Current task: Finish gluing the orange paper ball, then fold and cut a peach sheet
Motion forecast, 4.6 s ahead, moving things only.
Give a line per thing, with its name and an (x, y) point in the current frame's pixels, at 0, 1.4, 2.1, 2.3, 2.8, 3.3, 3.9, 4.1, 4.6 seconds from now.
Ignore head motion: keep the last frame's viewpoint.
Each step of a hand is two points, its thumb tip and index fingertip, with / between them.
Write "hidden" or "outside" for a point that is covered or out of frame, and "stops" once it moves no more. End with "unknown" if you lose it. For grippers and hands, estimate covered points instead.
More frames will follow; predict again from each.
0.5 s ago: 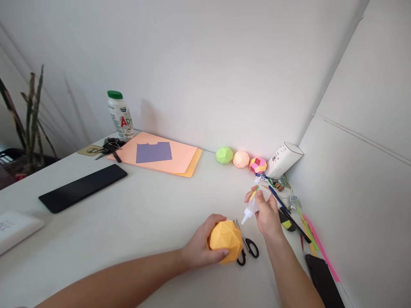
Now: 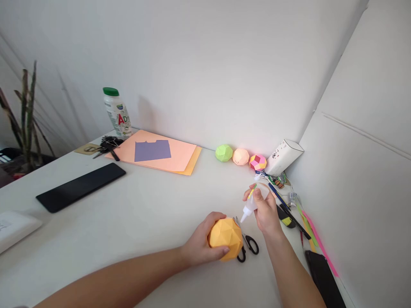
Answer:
right hand: (256, 187)/(251, 189) (248, 190)/(246, 191) (247, 190)/(246, 193) (247, 191)/(245, 193) (246, 192)/(245, 195) (260, 178)/(251, 188) (261, 184)/(253, 183) (255, 189)/(250, 186) (250, 195)/(248, 190)

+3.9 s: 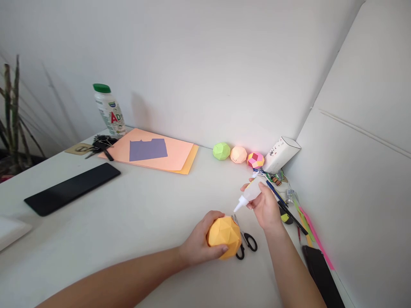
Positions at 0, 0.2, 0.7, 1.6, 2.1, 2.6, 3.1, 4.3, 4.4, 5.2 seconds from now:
orange, peach and green faceted paper ball: (225, 238) (225, 238) (225, 237) (225, 238) (225, 237) (227, 239) (223, 218) (224, 223) (223, 224) (226, 229)
small translucent glue bottle: (251, 192) (250, 195) (249, 197) (248, 198) (247, 198) (249, 196) (252, 197) (273, 223) (273, 224) (276, 221)
left hand: (227, 248)/(226, 219) (227, 247)/(226, 219) (227, 249)/(226, 220) (226, 247)/(225, 219) (227, 248)/(225, 219) (229, 252)/(228, 221) (222, 230)/(215, 201) (223, 238)/(222, 210) (224, 238)/(223, 209) (228, 246)/(228, 213)
right hand: (259, 181)/(251, 181) (253, 187)/(248, 184) (249, 193)/(246, 188) (247, 193)/(245, 188) (247, 193)/(245, 189) (254, 182)/(247, 185) (261, 185)/(256, 185) (265, 218)/(271, 217) (265, 217)/(274, 215) (231, 240)/(231, 212)

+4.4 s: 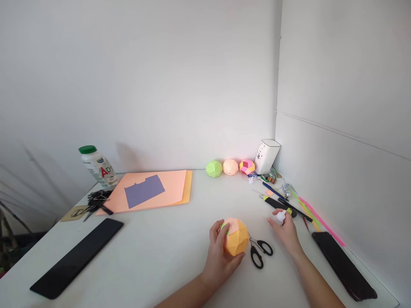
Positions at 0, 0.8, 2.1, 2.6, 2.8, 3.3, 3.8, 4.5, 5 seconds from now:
orange, peach and green faceted paper ball: (234, 238) (238, 242) (238, 250) (237, 248) (241, 253) stops
left hand: (238, 251)/(230, 224) (243, 258)/(235, 226) (235, 249)/(235, 228) (242, 265)/(230, 226) (247, 275)/(236, 230) (236, 255)/(235, 231) (247, 270)/(236, 230) (244, 270)/(237, 230) (248, 277)/(239, 230)
right hand: (270, 217)/(277, 212) (244, 251)/(237, 224) (250, 247)/(239, 230) (246, 248)/(239, 231) (249, 259)/(238, 232) (249, 253)/(241, 231) (247, 252)/(238, 231) (246, 258)/(238, 233) (250, 257)/(242, 234)

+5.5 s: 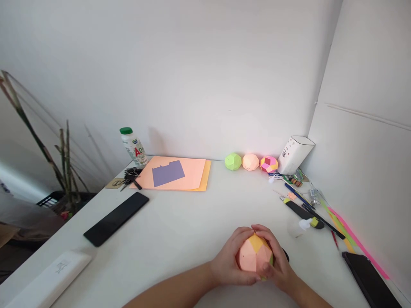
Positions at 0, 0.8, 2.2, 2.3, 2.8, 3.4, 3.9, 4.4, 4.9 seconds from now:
orange, peach and green faceted paper ball: (255, 256) (251, 246) (256, 229) (257, 228) (254, 180) (247, 151) (244, 149) (247, 150) (247, 151)
left hand: (260, 283)/(259, 234) (239, 228)/(248, 226) (242, 219)/(250, 225) (243, 221)/(249, 225) (239, 219)/(241, 224) (245, 221)/(243, 225) stops
right hand: (265, 263)/(256, 234) (265, 257)/(257, 224) (270, 239)/(267, 216) (267, 244)/(267, 215) (256, 182)/(264, 173) (243, 156)/(253, 147) (243, 154)/(248, 146) stops

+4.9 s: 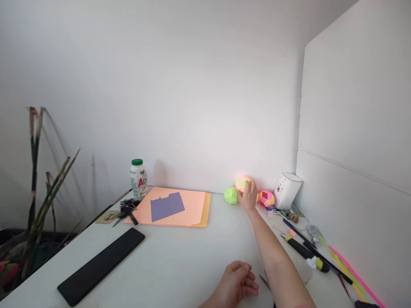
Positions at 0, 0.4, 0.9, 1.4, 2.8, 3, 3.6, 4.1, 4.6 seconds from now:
orange, peach and green faceted paper ball: (244, 185) (243, 184) (244, 185) (244, 185) (238, 258) (239, 259) (235, 248) stops
left hand: (251, 263)/(248, 268) (252, 263)/(248, 268) (252, 263)/(248, 269) (252, 263)/(248, 268) (220, 239)/(242, 244) (221, 240)/(243, 244) (224, 238)/(238, 234) (220, 234)/(241, 240) (224, 235)/(241, 236)
right hand: (239, 189)/(245, 181) (238, 187)/(249, 180) (238, 189)/(249, 180) (239, 188)/(251, 181) (234, 285)/(235, 240) (237, 286)/(238, 242) (233, 275)/(239, 224) (240, 274)/(238, 227) (232, 278)/(240, 224)

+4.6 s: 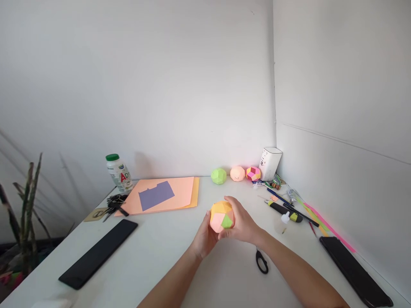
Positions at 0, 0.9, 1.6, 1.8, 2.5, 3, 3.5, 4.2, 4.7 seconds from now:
orange, peach and green faceted paper ball: (222, 217) (217, 223) (229, 177) (231, 164) stops
black-handled scissors: (261, 255) (261, 255) (261, 255) (261, 255) (261, 255) (261, 255) (261, 255) (261, 255) (280, 262)
left hand: (209, 208)/(225, 207) (202, 206)/(224, 210) (209, 209)/(216, 212) (212, 210)/(217, 214) (214, 212)/(217, 214) (214, 213)/(217, 214) (214, 212)/(217, 214) (206, 209)/(210, 208) (211, 216)/(209, 225)
right hand: (219, 239)/(224, 197) (220, 245)/(215, 208) (225, 186)/(234, 170) (226, 170)/(236, 158) (226, 172)/(233, 158) (217, 177)/(216, 168) (220, 178)/(215, 175) (204, 255)/(201, 241) (282, 274)/(269, 266)

